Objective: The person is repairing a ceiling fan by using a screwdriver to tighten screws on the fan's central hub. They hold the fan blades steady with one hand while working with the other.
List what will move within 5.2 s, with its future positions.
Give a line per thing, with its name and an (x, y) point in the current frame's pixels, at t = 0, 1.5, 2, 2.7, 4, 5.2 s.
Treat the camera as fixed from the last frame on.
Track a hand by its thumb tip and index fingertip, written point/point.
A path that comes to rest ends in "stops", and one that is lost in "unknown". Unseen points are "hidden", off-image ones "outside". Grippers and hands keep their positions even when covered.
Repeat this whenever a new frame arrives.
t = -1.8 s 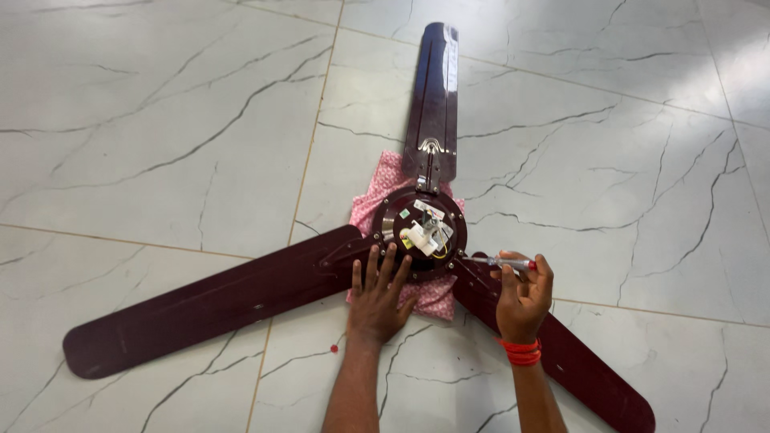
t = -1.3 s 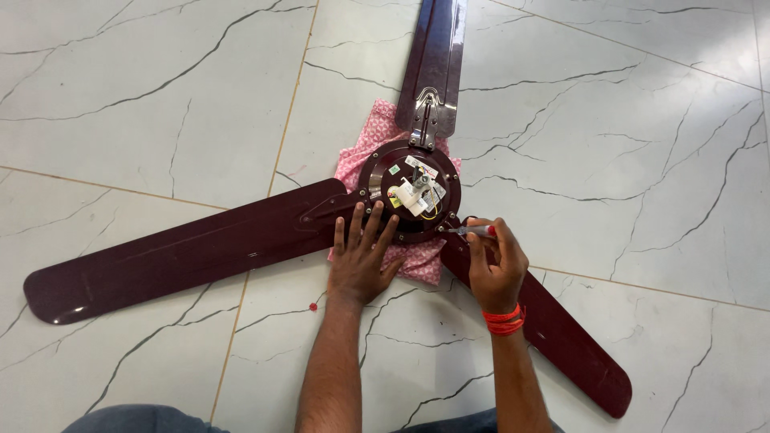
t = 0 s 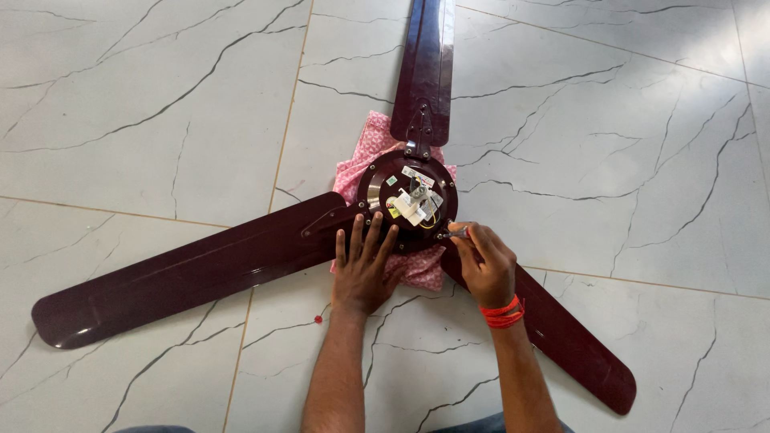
screwdriver with clear handle and red cap: (457, 233) (486, 230) (481, 230) (475, 227) (467, 224) hidden
right hand: (455, 238)/(465, 214) (485, 234)/(512, 219) (481, 234)/(506, 215) (485, 229)/(491, 211) (468, 231)/(491, 223) (482, 230)/(485, 229)

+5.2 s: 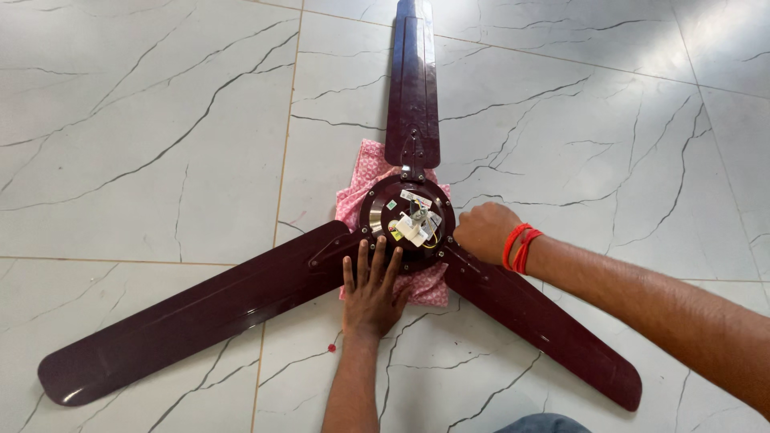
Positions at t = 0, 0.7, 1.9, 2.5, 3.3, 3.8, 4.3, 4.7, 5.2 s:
screwdriver with clear handle and red cap: hidden (459, 235) (460, 247) (441, 258) (419, 250) (406, 247) (402, 244) stops
left hand: (410, 290)/(398, 247) (410, 289)/(397, 246) (409, 283)/(394, 239) (403, 297)/(395, 247) (321, 252)/(284, 231) (308, 250)/(301, 227) (321, 292)/(309, 223) (336, 290)/(322, 219) (343, 286)/(343, 219)
right hand: (475, 241)/(478, 240) (461, 237)/(479, 236) (460, 251)/(463, 242) (436, 260)/(440, 256) (428, 257)/(445, 231) (413, 252)/(429, 224) (406, 248)/(417, 221) (400, 244)/(411, 217) (400, 247)/(410, 219)

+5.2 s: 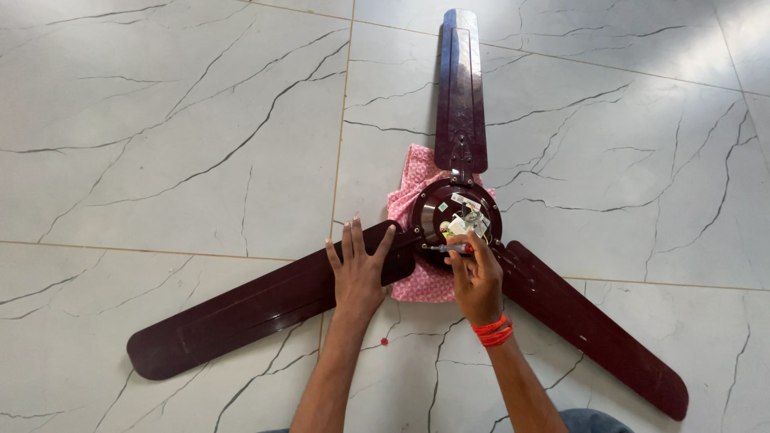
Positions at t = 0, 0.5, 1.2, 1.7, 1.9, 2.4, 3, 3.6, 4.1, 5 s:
screwdriver with clear handle and red cap: (451, 248) (443, 242) (439, 234) (439, 235) (438, 240) (437, 242) (440, 241) (441, 242) (439, 224) (432, 217)
left hand: (391, 290)/(393, 225) (383, 285)/(392, 227) (377, 281)/(393, 227) (372, 278)/(393, 227) (376, 280)/(393, 225) (372, 280)/(394, 227) (382, 283)/(394, 228) stops
right hand: (454, 252)/(466, 224) (442, 246)/(446, 221) (426, 237)/(442, 226) (427, 237)/(442, 216) (433, 245)/(439, 220) (436, 250)/(439, 231) (436, 247)/(444, 227) (435, 244)/(445, 223) (438, 228)/(447, 202) (418, 216)/(437, 206)

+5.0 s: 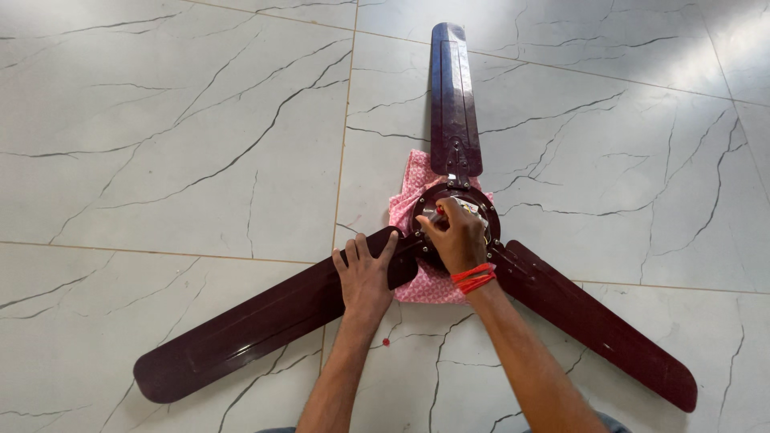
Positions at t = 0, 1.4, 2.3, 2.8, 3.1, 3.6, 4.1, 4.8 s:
right hand: (419, 218)/(438, 207) (434, 227)/(438, 225) (436, 229)/(444, 227) (428, 223)/(441, 225) (431, 232)/(437, 233) (431, 231)/(442, 226) (433, 228)/(440, 232) (434, 234)/(444, 235)

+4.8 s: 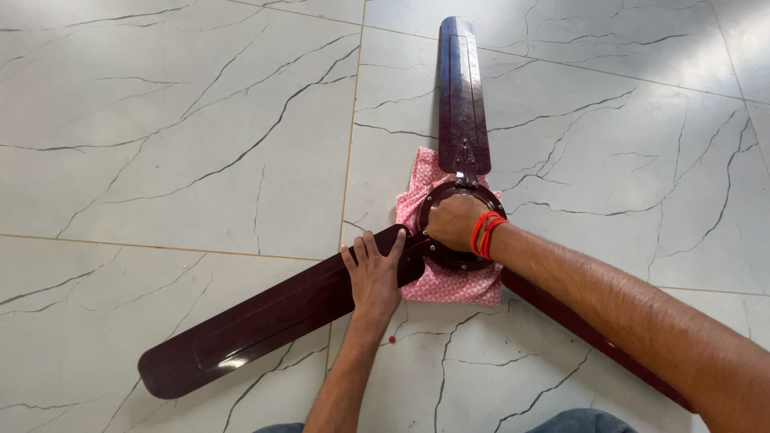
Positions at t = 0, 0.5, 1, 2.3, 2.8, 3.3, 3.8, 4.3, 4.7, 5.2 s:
screwdriver with clear handle and red cap: hidden hidden hidden (441, 231) (449, 243) (448, 245) (446, 245) hidden hidden hidden
right hand: (443, 231)/(453, 231) (441, 229)/(449, 227) (435, 227)/(441, 224) (444, 239)/(452, 233) (454, 251)/(465, 248) (456, 253)/(466, 253) (455, 251)/(466, 251) (445, 247)/(447, 241) (443, 239)/(446, 242) (436, 253)/(440, 254)

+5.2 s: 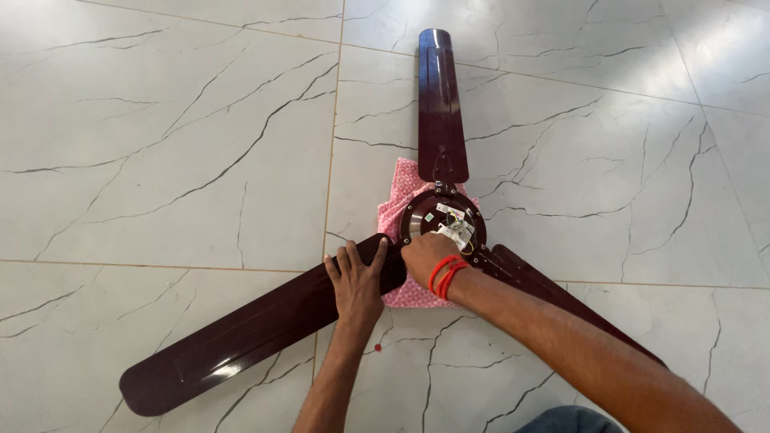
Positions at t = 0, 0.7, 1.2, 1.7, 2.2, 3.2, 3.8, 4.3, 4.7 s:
screwdriver with clear handle and red cap: hidden (426, 253) (464, 257) (482, 251) (485, 244) (511, 228) (503, 233) (497, 236) (495, 237)
right hand: (417, 260)/(422, 261) (421, 252)/(429, 262) (462, 264)/(460, 253) (475, 255)/(483, 241) (492, 248)/(509, 222) (514, 235)/(541, 206) (501, 238)/(516, 213) (500, 241)/(508, 221) (502, 240)/(504, 220)

